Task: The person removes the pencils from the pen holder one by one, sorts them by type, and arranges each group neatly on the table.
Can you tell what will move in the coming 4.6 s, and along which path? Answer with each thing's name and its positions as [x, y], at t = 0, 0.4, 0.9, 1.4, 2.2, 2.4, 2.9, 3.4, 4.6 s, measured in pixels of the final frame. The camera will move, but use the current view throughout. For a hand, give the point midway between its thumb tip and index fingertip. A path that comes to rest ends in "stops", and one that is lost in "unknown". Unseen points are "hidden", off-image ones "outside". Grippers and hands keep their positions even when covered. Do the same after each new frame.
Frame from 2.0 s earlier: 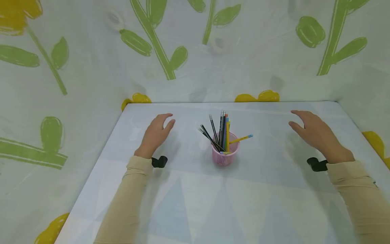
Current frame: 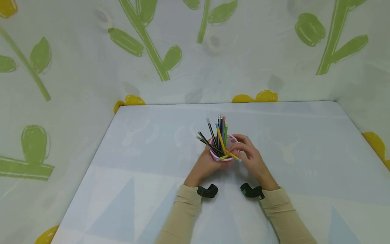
yellow pencil with blue eraser: [232, 155] [230, 157] [238, 150] [253, 138] [263, 142] [257, 144] [247, 147] [249, 150] [247, 144]
right hand: [230, 151] [229, 158] [233, 149] [253, 136] [264, 132] [257, 134] [245, 141] [246, 143] [246, 139]

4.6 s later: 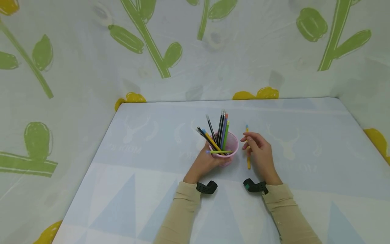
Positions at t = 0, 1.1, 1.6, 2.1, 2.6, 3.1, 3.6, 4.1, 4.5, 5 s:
right hand: [246, 136] [227, 143] stops

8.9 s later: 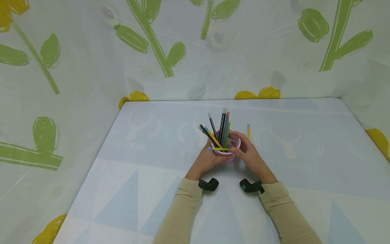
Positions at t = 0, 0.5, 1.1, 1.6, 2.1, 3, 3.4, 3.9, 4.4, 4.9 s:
black striped pencil: [215, 130] [215, 130] [215, 130] [215, 130] [215, 130] [215, 130] [212, 134] [211, 138] [210, 138] [205, 133]
left hand: [226, 143] [226, 143] [227, 144] [227, 143] [226, 143] [216, 137] [214, 139] [218, 143] [213, 141] [204, 133]

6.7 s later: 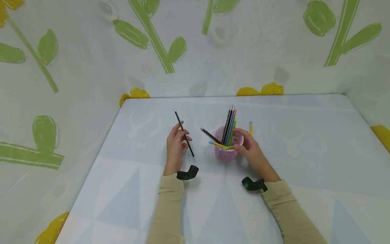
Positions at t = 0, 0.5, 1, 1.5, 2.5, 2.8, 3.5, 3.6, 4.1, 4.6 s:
black striped pencil: [184, 132] [189, 135] [191, 136] [193, 137] [195, 135] stops
left hand: [182, 127] [185, 129] [191, 132] [195, 134] [199, 134] stops

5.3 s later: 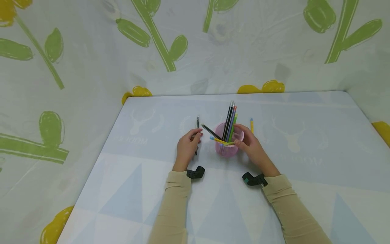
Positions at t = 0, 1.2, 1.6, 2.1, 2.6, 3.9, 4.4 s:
left hand: [200, 132] [203, 136] [202, 135] [201, 129] [215, 132] [228, 134] [228, 134]

